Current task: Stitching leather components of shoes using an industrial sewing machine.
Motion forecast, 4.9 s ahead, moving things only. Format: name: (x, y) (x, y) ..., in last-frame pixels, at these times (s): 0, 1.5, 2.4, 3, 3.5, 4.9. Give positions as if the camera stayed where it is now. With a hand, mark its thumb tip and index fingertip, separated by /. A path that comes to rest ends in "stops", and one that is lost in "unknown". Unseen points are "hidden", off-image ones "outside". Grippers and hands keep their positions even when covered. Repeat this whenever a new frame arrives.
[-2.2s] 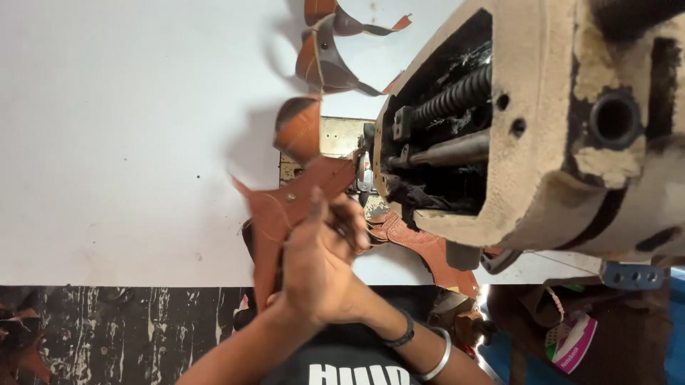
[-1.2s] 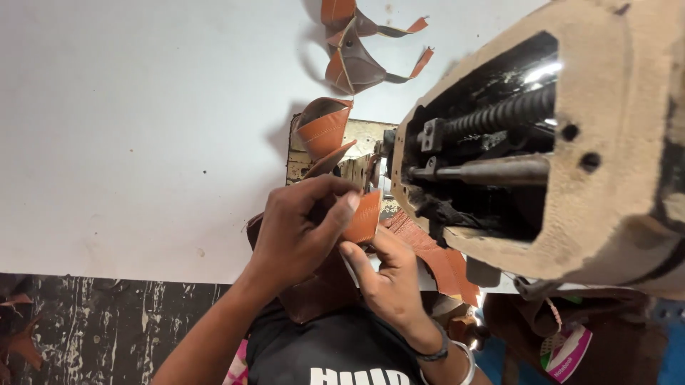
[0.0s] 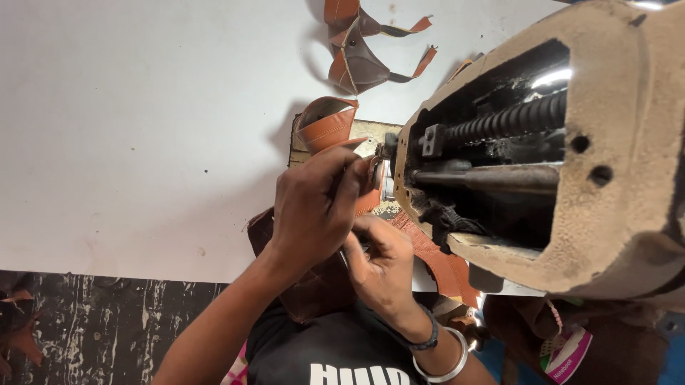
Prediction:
brown leather sandal upper: (364, 195) (316, 157) stops
brown leather sandal upper: hidden (305, 160) (307, 67) (278, 224) (315, 190) (357, 215)
left hand: (361, 162)/(360, 175) (365, 214)/(361, 229) (368, 139)/(342, 168) (323, 221)/(369, 224) (471, 355)/(467, 340) (358, 191)/(357, 189)
right hand: (342, 230)/(344, 227) (375, 265)/(394, 233) (377, 223)/(380, 204) (297, 322)/(288, 272) (286, 264)/(325, 240) (337, 254)/(344, 255)

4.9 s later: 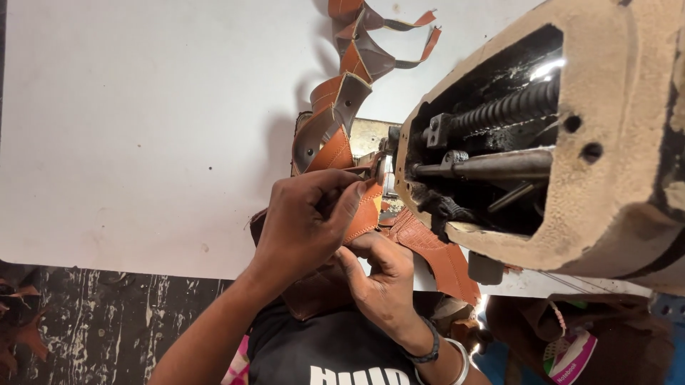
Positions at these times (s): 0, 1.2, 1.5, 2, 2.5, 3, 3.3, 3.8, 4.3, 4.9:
brown leather sandal upper: (359, 212) (344, 162) stops
brown leather sandal upper: hidden hidden (399, 251) (349, 249) (294, 154) (300, 123) (303, 78) (270, 183) (342, 205) (367, 219)
left hand: (359, 187)/(358, 184) (378, 231)/(367, 211) (371, 243)/(372, 230) (381, 253)/(383, 224) (354, 206)/(352, 214) (357, 186)/(361, 175) (360, 147)/(354, 158) (343, 181)/(357, 180) (420, 310)/(409, 286) (361, 195)/(351, 207)
right hand: (338, 250)/(344, 251) (390, 252)/(390, 228) (416, 264)/(421, 249) (404, 290)/(432, 257) (382, 236)/(381, 231) (375, 233)/(375, 225) (381, 226)/(379, 209) (313, 290)/(309, 262) (368, 298)/(367, 275) (352, 253)/(349, 256)

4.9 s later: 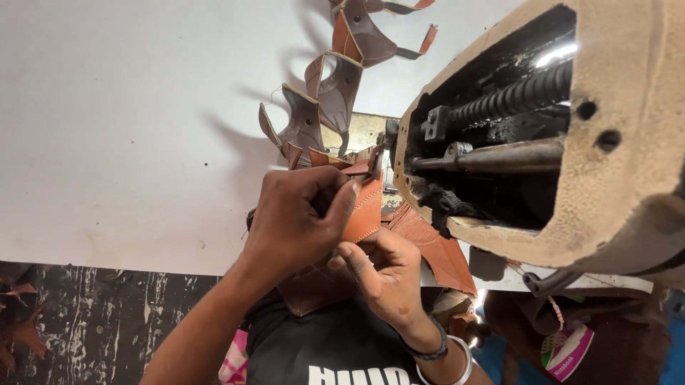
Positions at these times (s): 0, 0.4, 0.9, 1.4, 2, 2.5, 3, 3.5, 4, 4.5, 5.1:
brown leather sandal upper: (361, 211) (365, 194) (366, 127) (335, 147) (335, 147) (335, 147) (335, 147) (335, 147) (335, 147) (335, 147) hidden
brown leather sandal upper: hidden hidden hidden (389, 227) (274, 217) (297, 131) (287, 111) (302, 48) (290, 212) (334, 182) (358, 211)
left hand: (355, 186)/(345, 199) (356, 169)/(348, 179) (363, 108)/(359, 120) (372, 224)/(363, 211) (364, 220)/(364, 210) (350, 199)/(356, 198) (353, 171)/(357, 162) (365, 120)/(358, 145) (327, 198)/(368, 201) (358, 247)/(368, 233) (358, 180)/(358, 182)
right hand: (346, 247)/(344, 250) (347, 235)/(349, 241) (339, 200)/(332, 194) (392, 244)/(388, 229) (378, 263)/(403, 226) (376, 225)/(378, 204) (379, 220)/(382, 195) (373, 230)/(369, 216) (306, 293)/(295, 252) (378, 243)/(379, 239) (324, 256)/(334, 244)

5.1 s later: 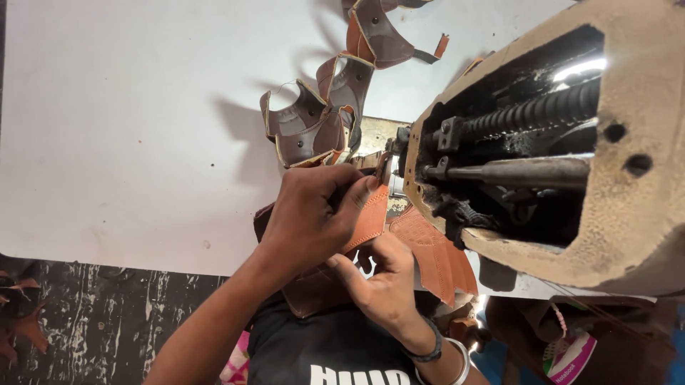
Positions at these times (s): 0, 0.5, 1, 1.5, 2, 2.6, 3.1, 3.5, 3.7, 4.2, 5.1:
brown leather sandal upper: (366, 214) (371, 188) (357, 138) (338, 126) stops
brown leather sandal upper: hidden hidden hidden (405, 240) (308, 152) (303, 101) (311, 43) (300, 215) (305, 232) (355, 203) (369, 188)
left hand: (369, 183)/(368, 184) (374, 145)/(354, 164) (377, 199)/(367, 180) (375, 241)/(376, 217) (369, 216)/(368, 218) (367, 164)/(373, 150) (374, 115)/(372, 124) (344, 211)/(375, 214) (394, 255)/(411, 261) (385, 242)/(388, 234) (370, 147)/(367, 156)
right hand: (331, 258)/(342, 246) (338, 224)/(338, 223) (369, 235)/(389, 203) (418, 262)/(423, 245) (386, 255)/(400, 229) (382, 221)/(390, 190) (364, 237)/(363, 214) (308, 273)/(286, 266) (328, 298)/(306, 284) (385, 248)/(384, 249) (350, 224)/(347, 219)

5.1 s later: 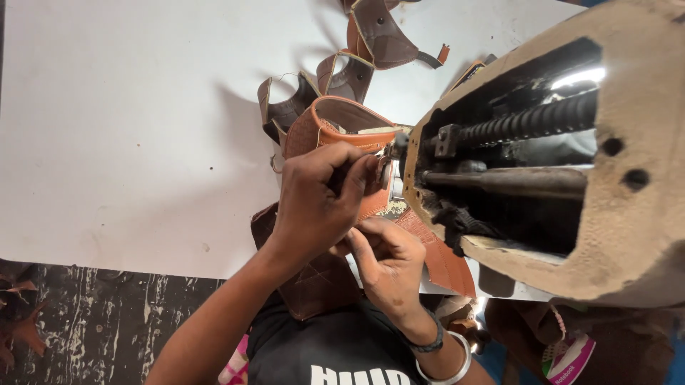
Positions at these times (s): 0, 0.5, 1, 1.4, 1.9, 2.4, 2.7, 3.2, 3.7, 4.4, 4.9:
brown leather sandal upper: (286, 104) (286, 104) (264, 26) (268, 34) stops
brown leather sandal upper: (332, 123) (332, 123) (335, 83) (338, 141) stops
brown leather sandal upper: (369, 198) (369, 145) (330, 177) stops
brown leather sandal upper: hidden hidden (415, 246) (423, 343) (336, 208) (314, 170) (307, 152) (306, 119) (323, 55) (307, 231) (367, 213)
brown leather sandal upper: (346, 77) (346, 77) (339, 51) stops
left hand: (371, 158)/(368, 166) (377, 188)/(362, 120) (302, 123)/(242, 69) (384, 281)/(404, 255) (405, 250)/(414, 236) (370, 230)/(368, 196) (365, 216)/(372, 192) (370, 184)/(370, 172) (383, 131)/(383, 130) (341, 245)/(388, 242) (393, 271)/(391, 264)
right hand: (351, 232)/(347, 227) (378, 226)/(381, 206) (399, 257)/(399, 244) (494, 357)/(475, 321) (404, 273)/(433, 236) (376, 271)/(397, 223) (376, 265)/(392, 231) (382, 233)/(392, 207) (390, 216)/(398, 194) (284, 328)/(276, 270) (390, 265)/(388, 262)

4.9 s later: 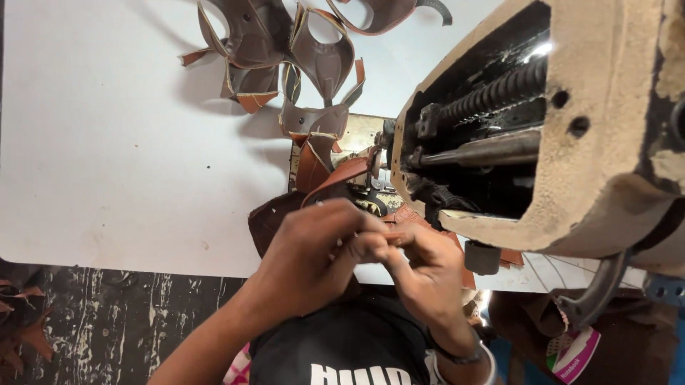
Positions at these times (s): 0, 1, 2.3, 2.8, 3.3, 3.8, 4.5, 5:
brown leather sandal upper: (348, 187) (360, 167) (365, 121) stops
brown leather sandal upper: hidden hidden (395, 227) (395, 315) (297, 167) (293, 124) (300, 90) (266, 86)
left hand: (377, 246)/(376, 240) (363, 142)/(359, 150) (365, 224)/(365, 209) (370, 258)/(391, 236) (375, 238)/(379, 223) (350, 192)/(349, 182) (359, 159)/(358, 152) (353, 135)/(352, 135)
right hand: (380, 249)/(378, 246) (343, 217)/(343, 224) (403, 243)/(399, 230) (478, 312)/(481, 300) (372, 256)/(379, 246) (368, 235)/(378, 203) (375, 215)/(380, 192) (345, 232)/(344, 215)

